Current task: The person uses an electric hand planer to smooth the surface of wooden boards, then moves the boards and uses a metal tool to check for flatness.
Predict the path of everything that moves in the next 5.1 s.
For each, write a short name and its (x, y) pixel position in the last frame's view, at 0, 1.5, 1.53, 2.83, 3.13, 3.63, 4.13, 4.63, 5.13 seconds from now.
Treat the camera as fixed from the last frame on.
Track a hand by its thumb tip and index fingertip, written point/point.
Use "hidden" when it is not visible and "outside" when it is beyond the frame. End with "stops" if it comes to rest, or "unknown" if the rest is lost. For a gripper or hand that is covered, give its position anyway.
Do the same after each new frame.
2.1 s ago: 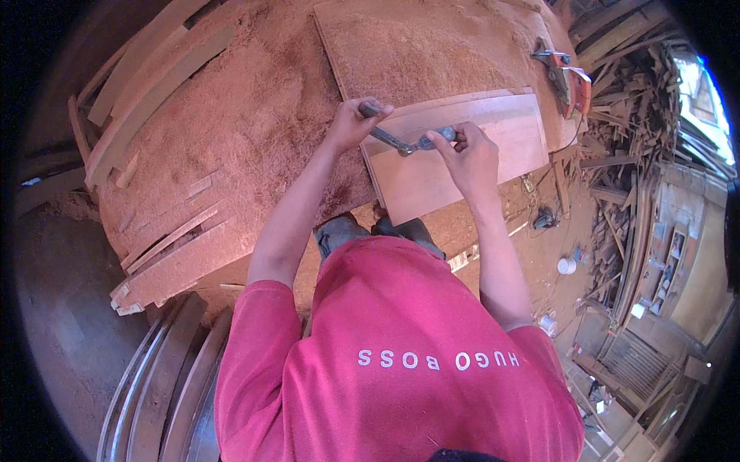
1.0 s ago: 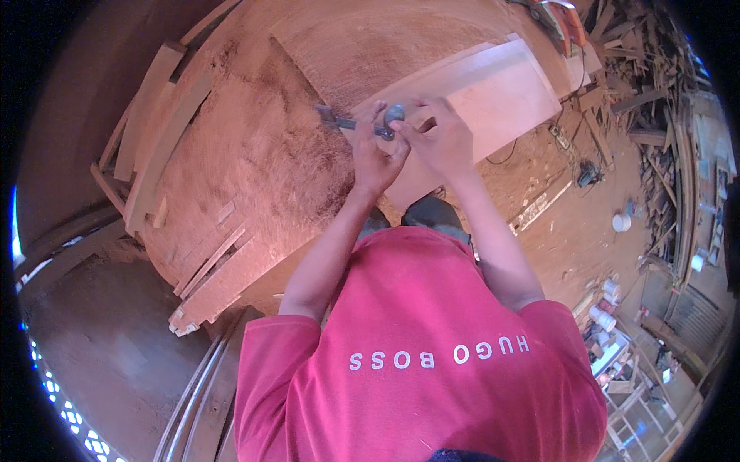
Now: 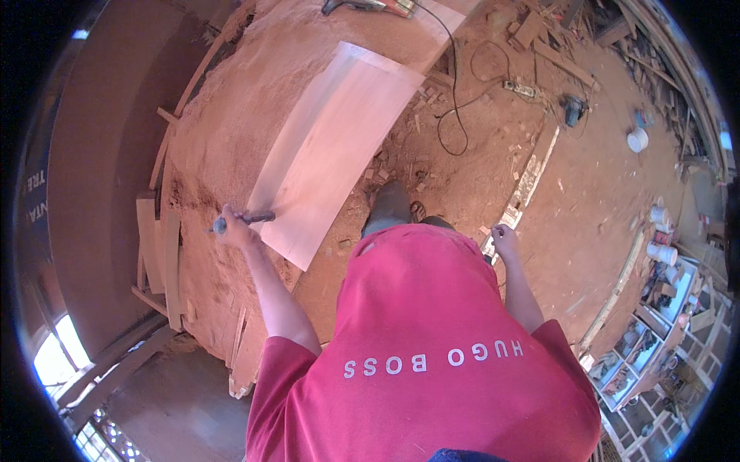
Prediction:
orange electric hand planer: (376, 5) (376, 5) (376, 5) (447, 74) (476, 102) (443, 99) (432, 74) (426, 87) (408, 116)
left hand: (226, 205)/(230, 214) (232, 228)/(234, 234) (234, 226)/(235, 232) (480, 60)/(451, 37) (505, 115)/(478, 93) (472, 90)/(444, 83) (434, 96)/(424, 131) (423, 110)/(413, 147) (403, 141)/(395, 172)
right hand: (493, 228)/(495, 227) outside outside (466, 33)/(469, 56) (501, 89)/(487, 110) (476, 76)/(448, 76) (455, 46)/(441, 46) (446, 63)/(430, 62) (426, 91)/(406, 92)

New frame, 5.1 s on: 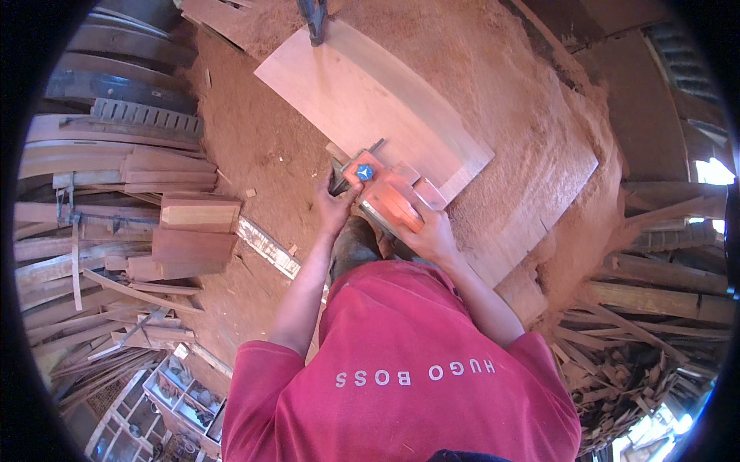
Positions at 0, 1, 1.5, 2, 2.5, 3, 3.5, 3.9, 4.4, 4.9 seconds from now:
orange electric hand planer: (392, 196) (291, 108) (243, 69) (382, 192) (412, 212) (323, 134) (255, 75) (250, 74) (412, 218) (378, 184)
left hand: (360, 186)/(335, 171) (264, 102)/(253, 98) (225, 76)/(222, 78) (343, 179)/(330, 171) (376, 205)/(349, 189) (294, 127)/(284, 124) (235, 82)/(230, 84) (232, 83)/(228, 85) (377, 205)/(350, 182) (344, 171)/(310, 150)
right hand: (400, 223)/(406, 202) (280, 113)/(287, 90) (236, 81)/(249, 73) (388, 219)/(394, 187) (417, 241)/(426, 214) (318, 145)/(329, 132) (246, 83)/(256, 72) (243, 87)/(254, 70) (420, 245)/(428, 220) (381, 204)/(391, 187)

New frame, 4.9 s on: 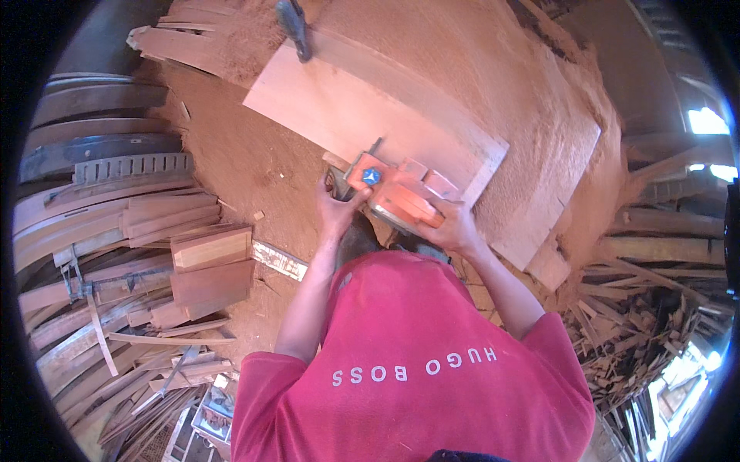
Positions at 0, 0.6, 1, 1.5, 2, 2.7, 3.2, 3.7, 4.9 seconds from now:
orange electric hand planer: (404, 196) (270, 118) (236, 105) (461, 235) (409, 203) (270, 125) (237, 111) (437, 221) (281, 127)
left hand: (368, 191)/(325, 174) (245, 120)/(219, 123) (213, 114)/(207, 116) (421, 229)/(391, 210) (371, 197)/(341, 184) (245, 127)/(232, 129) (208, 122)/(205, 123) (392, 213)/(370, 201) (254, 129)/(239, 134)
right hand: (418, 223)/(424, 202) (264, 131)/(269, 110) (235, 120)/(249, 110) (470, 265)/(475, 234) (426, 230)/(434, 214) (266, 135)/(271, 112) (229, 121)/(237, 104) (451, 251)/(458, 220) (275, 137)/(285, 117)

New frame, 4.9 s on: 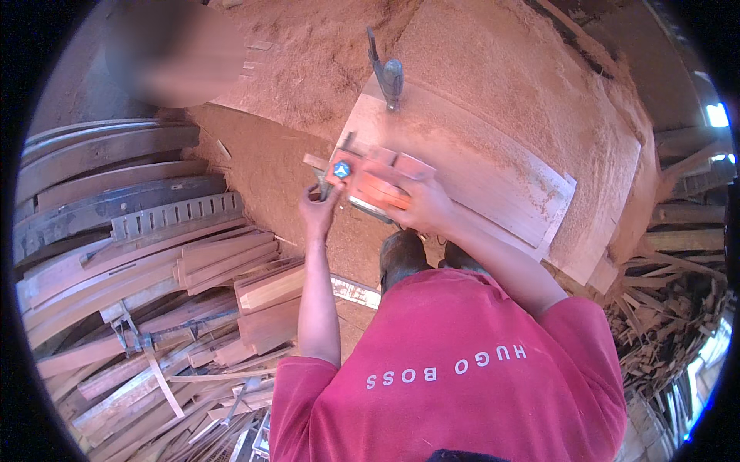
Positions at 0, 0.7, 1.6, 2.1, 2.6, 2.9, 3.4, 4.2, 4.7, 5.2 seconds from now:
orange electric hand planer: (377, 186) (393, 192) (478, 235) (368, 185) (326, 171) (445, 221) (535, 270) (403, 202) (320, 165) (369, 185)
left hand: (341, 186)/(318, 187) (345, 195)/(331, 190) (443, 235)/(404, 222) (331, 187)/(306, 183) (288, 179)/(278, 176) (398, 219)/(378, 211) (503, 268)/(478, 257) (366, 201)/(344, 196) (283, 170)/(281, 170) (313, 191)/(314, 188)
right hand: (387, 207)/(390, 182) (413, 227)/(407, 192) (495, 265)/(503, 251) (382, 209)/(377, 173) (349, 196)/(342, 160) (471, 256)/(468, 221) (551, 295)/(556, 280) (419, 228)/(420, 200) (332, 190)/(324, 153) (397, 221)/(390, 184)

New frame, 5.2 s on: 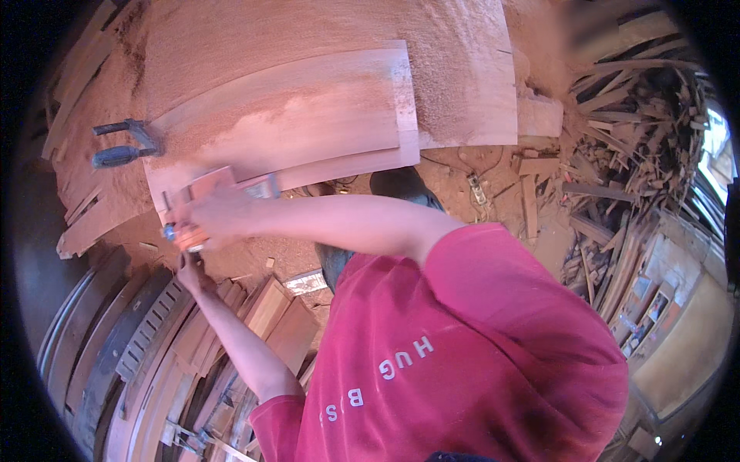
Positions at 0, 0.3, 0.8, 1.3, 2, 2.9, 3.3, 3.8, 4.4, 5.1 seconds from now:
orange electric hand planer: (201, 217) (347, 178) (438, 186) (348, 178) (216, 208) (302, 185) (183, 228) (389, 169) (274, 192) (228, 198)
left hand: (184, 248)/(187, 243) (304, 208)/(300, 209) (394, 201)/(362, 209) (319, 194)/(288, 211) (188, 230)/(184, 233) (280, 200)/(253, 214) (147, 246)/(149, 248) (358, 184)/(316, 199) (255, 206)/(231, 219) (200, 219)/(194, 225)
right hand: (205, 247)/(180, 223) (378, 205)/(350, 172) (484, 206)/(474, 189) (402, 189)/(378, 171) (222, 232)/(201, 216) (346, 196)/(330, 186) (161, 259)/(156, 246) (436, 180)/(425, 170) (315, 201)/(299, 190) (238, 218)/(231, 207)

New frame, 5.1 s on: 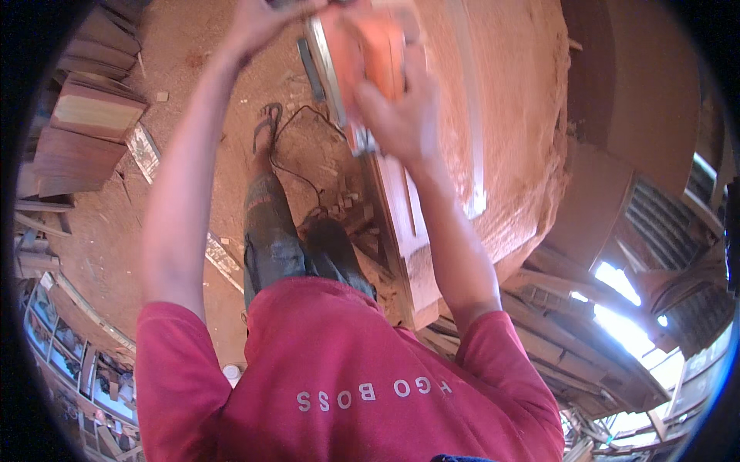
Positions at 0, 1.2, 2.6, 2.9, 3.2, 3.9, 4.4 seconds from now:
orange electric hand planer: (364, 60) outside (362, 52) outside (364, 56) (400, 221) outside
left hand: (321, 10)/outside outside (320, 20)/outside outside (324, 2)/outside (365, 188)/(333, 146) outside
right hand: (367, 85)/(374, 72) outside (364, 104)/(372, 80) outside (360, 83)/(367, 72) (403, 269)/(410, 248) outside

